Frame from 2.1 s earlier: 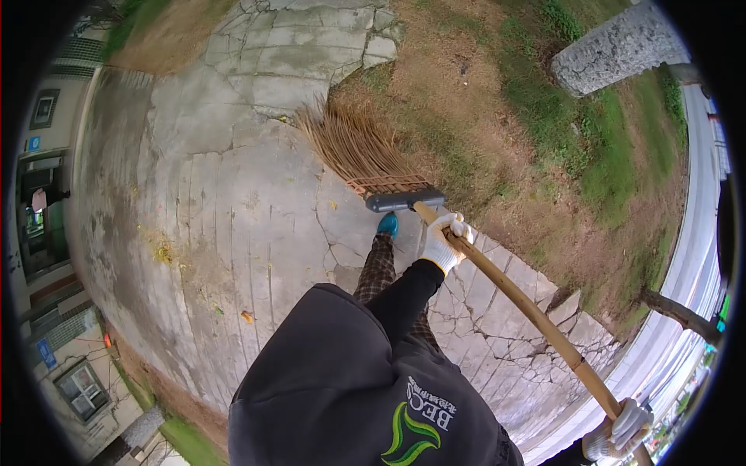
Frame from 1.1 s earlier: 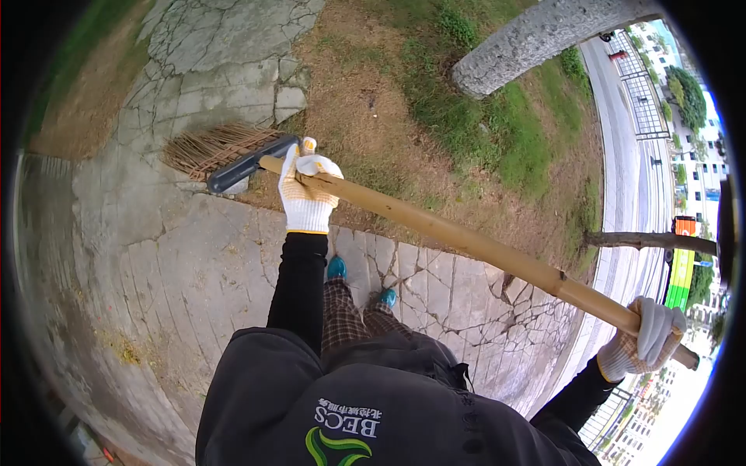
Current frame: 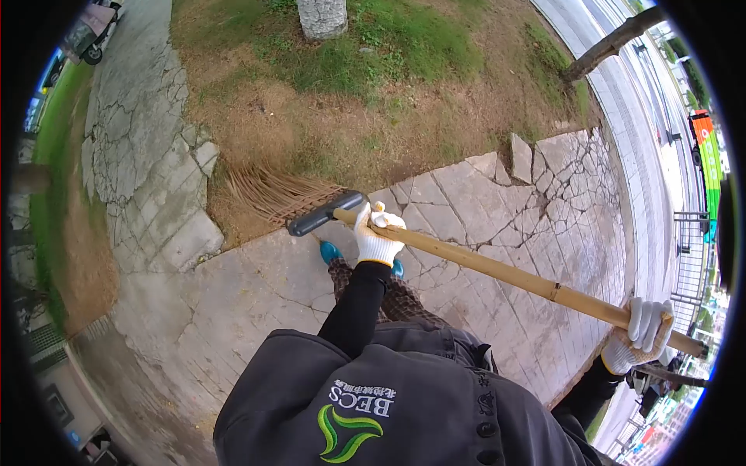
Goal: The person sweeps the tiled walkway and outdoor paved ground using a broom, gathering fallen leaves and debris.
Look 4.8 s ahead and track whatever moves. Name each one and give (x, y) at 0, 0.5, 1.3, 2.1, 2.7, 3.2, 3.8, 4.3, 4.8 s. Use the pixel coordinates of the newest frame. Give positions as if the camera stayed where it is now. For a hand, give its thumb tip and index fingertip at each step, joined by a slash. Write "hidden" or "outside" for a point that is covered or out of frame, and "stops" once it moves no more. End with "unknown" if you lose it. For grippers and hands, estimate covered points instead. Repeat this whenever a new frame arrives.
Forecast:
straw broom with bamboo handle: (414, 240) (515, 255) (504, 326) (481, 382) (381, 376) (300, 385) (311, 400) (466, 394) (402, 443)
left hand: (367, 201)/(377, 205) (509, 224)/(511, 237) (492, 279)/(495, 296) (462, 347)/(467, 354) (349, 322)/(359, 324) (268, 323)/(276, 322) (260, 340)/(270, 336) (449, 356)/(450, 367) (377, 399)/(377, 405)
right hand: (668, 320)/(663, 317) (660, 410)/(652, 413) (614, 465)/outside (614, 428)/(604, 436) (579, 433)/(571, 435) outside outside outside outside

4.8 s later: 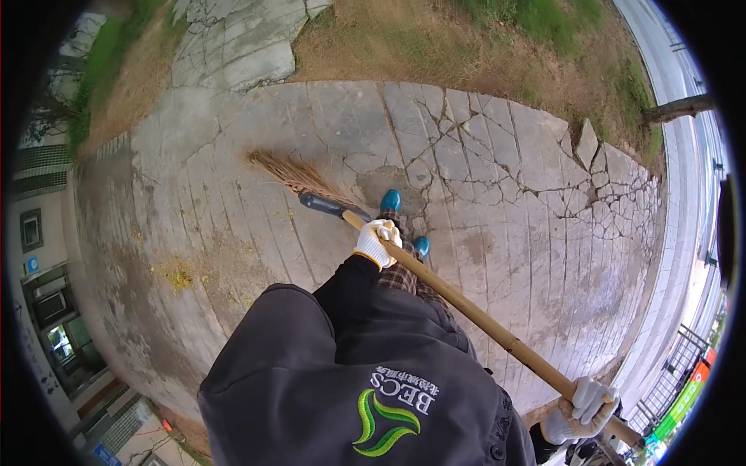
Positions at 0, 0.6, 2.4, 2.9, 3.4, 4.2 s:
straw broom with bamboo handle: (408, 261) (284, 233) hidden (146, 27) (127, 10) (92, 42)
left hand: (388, 219)/(385, 227) (311, 178)/(307, 192) unknown
right hand: (618, 401)/(613, 397) outside unknown

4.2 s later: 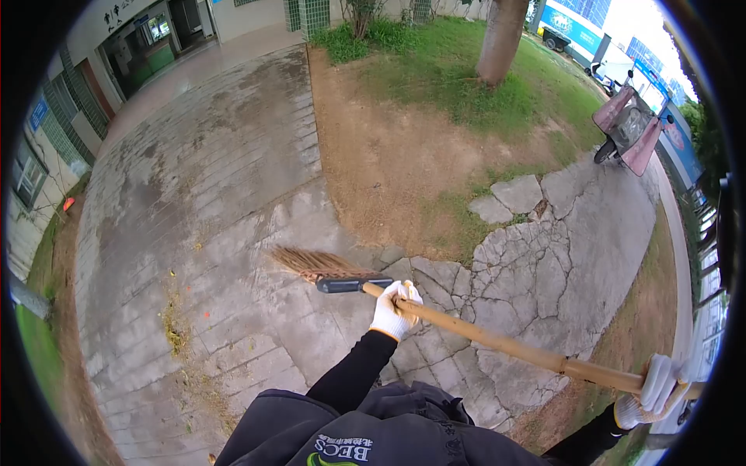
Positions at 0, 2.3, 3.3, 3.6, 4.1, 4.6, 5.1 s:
straw broom with bamboo handle: (431, 316) hidden (359, 236) (424, 277) (371, 376) (268, 387) (283, 387)

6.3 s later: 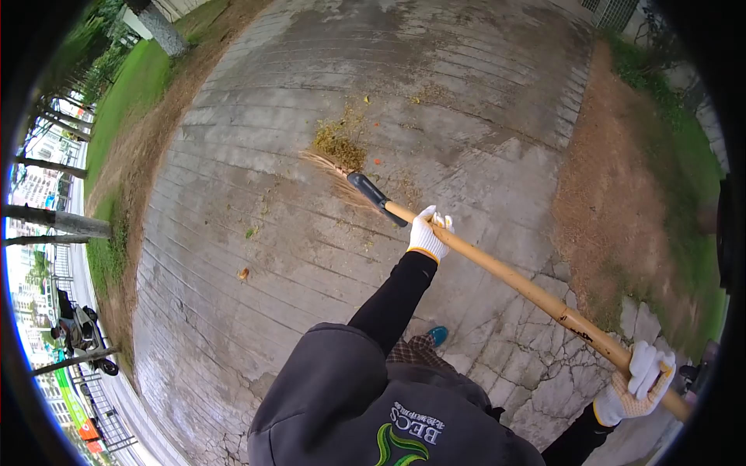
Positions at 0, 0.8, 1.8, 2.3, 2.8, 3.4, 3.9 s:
straw broom with bamboo handle: (457, 243) (499, 231) (559, 103) (609, 116) (633, 128) (654, 141) (629, 120)
left hand: (432, 208)/(431, 217) (449, 249)/(450, 249) (522, 123)/(527, 125) (573, 143)/(575, 143) unknown
right hand: (672, 365)/(666, 364) (632, 111)/(627, 115) (649, 33)/(650, 38) (663, 47)/(665, 51) unknown

